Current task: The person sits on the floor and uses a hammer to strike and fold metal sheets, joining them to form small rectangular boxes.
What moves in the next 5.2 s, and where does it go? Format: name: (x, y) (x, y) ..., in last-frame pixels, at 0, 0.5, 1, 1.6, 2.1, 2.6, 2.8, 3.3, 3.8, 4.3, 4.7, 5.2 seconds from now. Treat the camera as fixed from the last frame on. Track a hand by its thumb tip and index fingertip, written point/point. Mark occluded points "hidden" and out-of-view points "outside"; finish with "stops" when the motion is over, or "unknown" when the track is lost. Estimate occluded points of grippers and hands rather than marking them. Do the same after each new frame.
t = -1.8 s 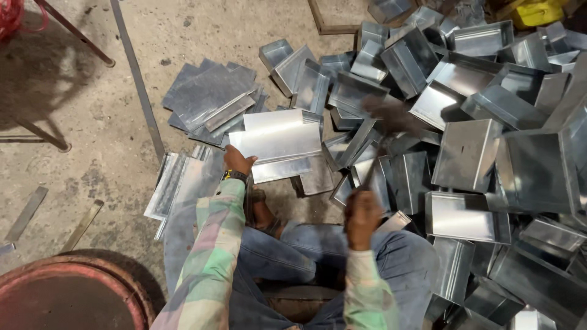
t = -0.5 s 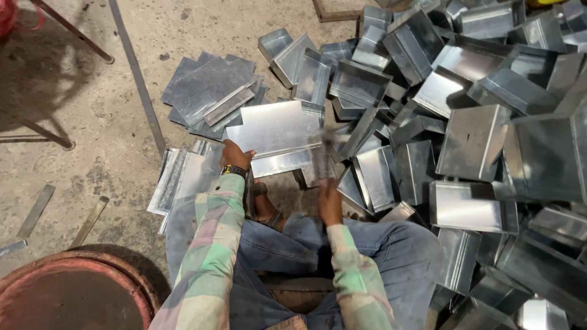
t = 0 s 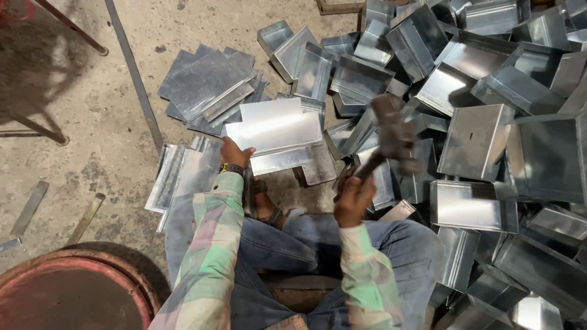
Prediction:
ball-peen hammer: (383, 148) (384, 138) (344, 147) (347, 145) (339, 145) (342, 158) (351, 157) (337, 154) (339, 150) (350, 150) (334, 156) (332, 161)
notched metal sheet: (275, 135) (275, 132) (273, 133) (274, 134) (273, 133) (275, 135) (276, 136) (285, 160) (284, 158) (285, 153) (291, 158) (293, 159)
left hand: (255, 149)/(229, 142) (252, 147)/(227, 140) (251, 148)/(224, 141) (252, 149)/(223, 141) (253, 148)/(226, 141) (248, 140)/(226, 139) (259, 150)/(252, 155) (337, 184)/(341, 188) (296, 187)/(284, 164) (287, 174)/(294, 154) (310, 186)/(313, 167) (279, 152)/(264, 140)
right hand: (355, 178)/(348, 175) (362, 174)/(352, 178) (343, 176)/(335, 186) (341, 175)/(341, 169) (336, 176)/(336, 168) (340, 179)/(335, 176) (347, 179)/(341, 176) (339, 180)/(335, 175) (342, 179)/(338, 172) (350, 179)/(345, 173) (337, 183)/(331, 180) (331, 186)/(331, 183)

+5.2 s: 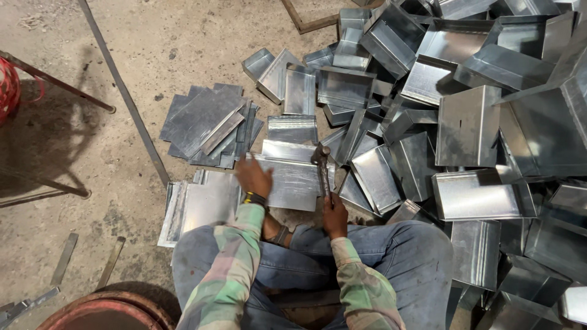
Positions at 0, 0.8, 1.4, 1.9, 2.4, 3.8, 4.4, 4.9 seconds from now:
ball-peen hammer: (324, 172) (320, 170) (495, 183) (323, 172) (488, 211) (414, 141) (322, 171) (475, 202)
notched metal sheet: (286, 176) (289, 181) (274, 181) stops
left hand: (271, 171)/(255, 162) (265, 179)/(251, 175) (250, 179)/(234, 182) (250, 183)/(233, 185) (249, 180)/(229, 184) stops
right hand: (326, 197)/(326, 194) (323, 193)/(324, 191) (441, 207)/(437, 173) (330, 186)/(328, 198) (439, 207)/(423, 184) (380, 192)/(369, 198) (330, 194)/(329, 207) (376, 184)/(374, 178)

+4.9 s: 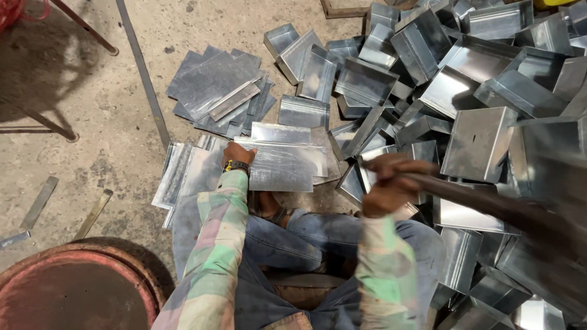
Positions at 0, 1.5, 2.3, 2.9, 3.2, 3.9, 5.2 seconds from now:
ball-peen hammer: (495, 204) (516, 136) (420, 128) (414, 130) (329, 156) (329, 151) (332, 158)
right hand: (402, 174)/(399, 168) (420, 189)/(408, 176) (378, 173)/(370, 174) (377, 186)/(366, 188) (335, 184)/(337, 184) stops

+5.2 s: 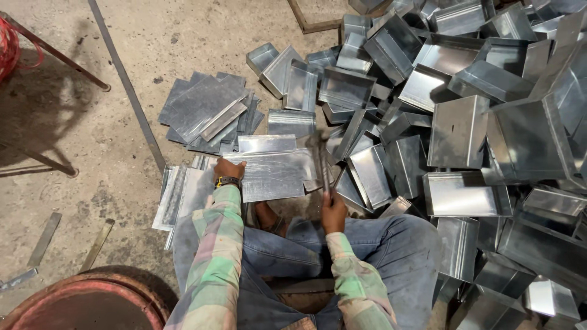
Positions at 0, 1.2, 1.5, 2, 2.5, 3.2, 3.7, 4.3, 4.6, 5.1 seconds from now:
ball-peen hammer: (323, 163) (322, 167) (324, 167) (323, 167) (322, 169) (329, 167) (328, 166) (327, 166) (333, 163) (340, 159)
notched metal sheet: (270, 168) (261, 161) (229, 118) (211, 108) stops
notched metal sheet with diagonal scratch: (198, 189) (198, 189) (198, 189) (198, 189) (235, 193) (242, 170) (233, 169) (235, 165) (255, 148) (294, 166)
left hand: (245, 163)/(224, 164) (219, 155)/(217, 154) (182, 133)/(187, 136) (206, 166)/(188, 172) (215, 178)/(196, 178) (227, 150)/(217, 155) (219, 158)/(200, 151) (214, 154)/(206, 151) (243, 142)/(241, 133) (306, 197)/(313, 182)
right hand: (326, 190)/(329, 187) (329, 195)/(331, 195) (331, 195)/(331, 196) (330, 194)/(329, 195) (329, 195)/(328, 196) (334, 193)/(333, 195) (333, 193)/(329, 196) (331, 192)/(327, 199) (336, 190)/(334, 191) (344, 191)/(344, 188)

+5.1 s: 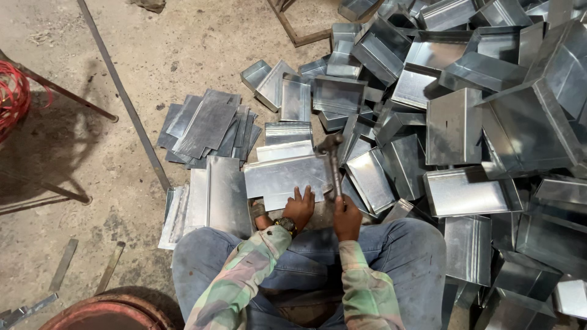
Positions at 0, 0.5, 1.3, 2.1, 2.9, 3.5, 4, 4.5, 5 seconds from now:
ball-peen hammer: (333, 165) (319, 171) (339, 151) (321, 172) (306, 173) (458, 175) (344, 139) (321, 164) (356, 88)
notched metal sheet with diagonal scratch: (286, 175) (291, 158) (226, 168) (222, 173) (221, 172) (221, 171) (221, 178) (224, 175) (225, 171)
left hand: (304, 206)/(311, 191) (258, 170)/(251, 168) (243, 169)/(224, 168) (243, 173)/(221, 169) (245, 173)/(223, 171) (247, 174)/(227, 172) stops
right hand: (339, 197)/(340, 195) (320, 196)/(321, 204) (336, 187)/(331, 200) (328, 193)/(325, 205) (322, 191)/(321, 197) (385, 171)/(375, 151) (343, 182)/(335, 198) (315, 188)/(318, 196) (321, 136)/(325, 117)

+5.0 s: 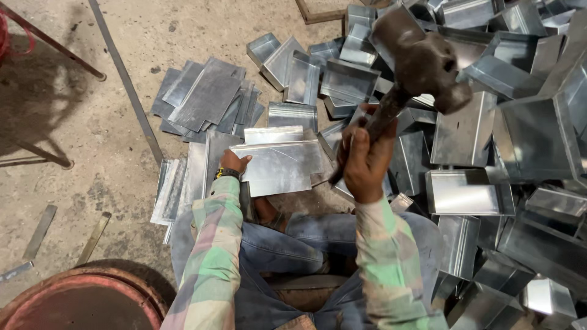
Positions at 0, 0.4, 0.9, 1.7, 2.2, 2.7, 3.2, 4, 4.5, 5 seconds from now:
ball-peen hammer: (404, 90) (326, 159) (339, 146) (316, 162) (342, 146) (383, 138) (353, 147) (343, 142) (341, 139) (338, 149)
right hand: (359, 133)/(363, 114) (322, 173)/(329, 172) (324, 166)/(329, 164) (317, 180)/(323, 174) (331, 175)/(338, 163) (366, 171)/(366, 157) (348, 173)/(349, 168) (338, 174)/(345, 166) (335, 170)/(340, 162) (337, 176)/(342, 167)

